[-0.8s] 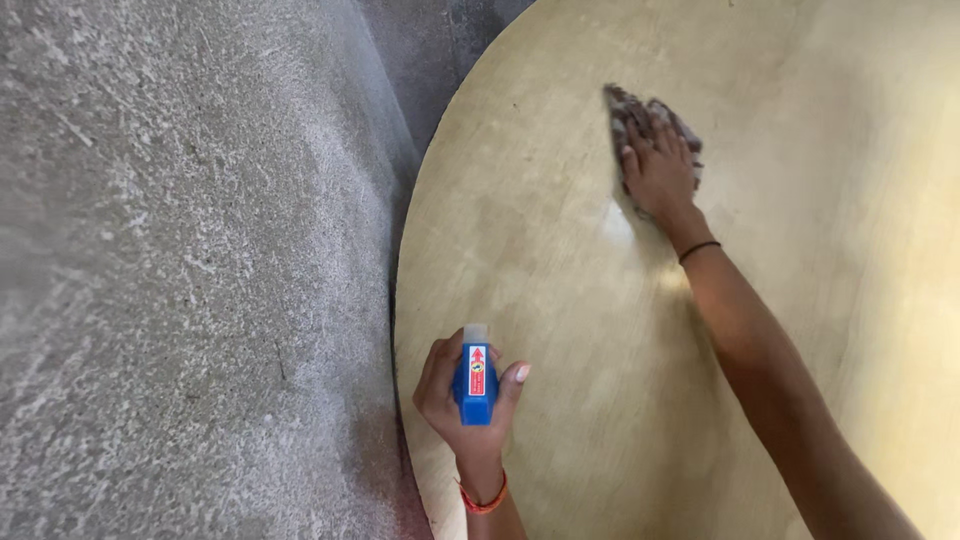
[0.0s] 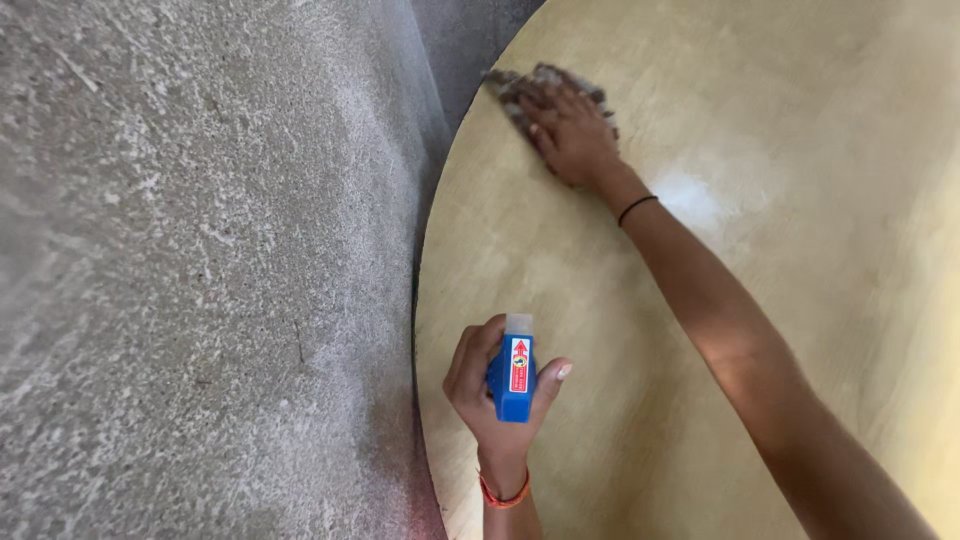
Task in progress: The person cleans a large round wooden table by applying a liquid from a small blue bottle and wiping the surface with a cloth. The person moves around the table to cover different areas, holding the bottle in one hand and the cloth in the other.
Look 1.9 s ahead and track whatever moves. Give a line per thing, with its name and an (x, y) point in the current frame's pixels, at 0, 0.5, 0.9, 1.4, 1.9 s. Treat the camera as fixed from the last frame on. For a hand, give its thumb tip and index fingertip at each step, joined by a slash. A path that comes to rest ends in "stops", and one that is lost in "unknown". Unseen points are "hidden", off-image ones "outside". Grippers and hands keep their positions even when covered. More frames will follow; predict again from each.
small blue spray bottle: (514, 375) (510, 349) (576, 289) (627, 220) (646, 248)
brown and white patterned cloth: (550, 108) (799, 207) (686, 350) (827, 237) (815, 500)
left hand: (570, 357)/(510, 318) (560, 342)/(512, 310) (617, 291)/(577, 265) (658, 227)/(621, 198) (681, 251)/(654, 230)
right hand: (533, 127)/(524, 99) (765, 223)/(777, 189) (650, 390)/(650, 346) (791, 244)/(805, 213) (755, 516)/(784, 478)

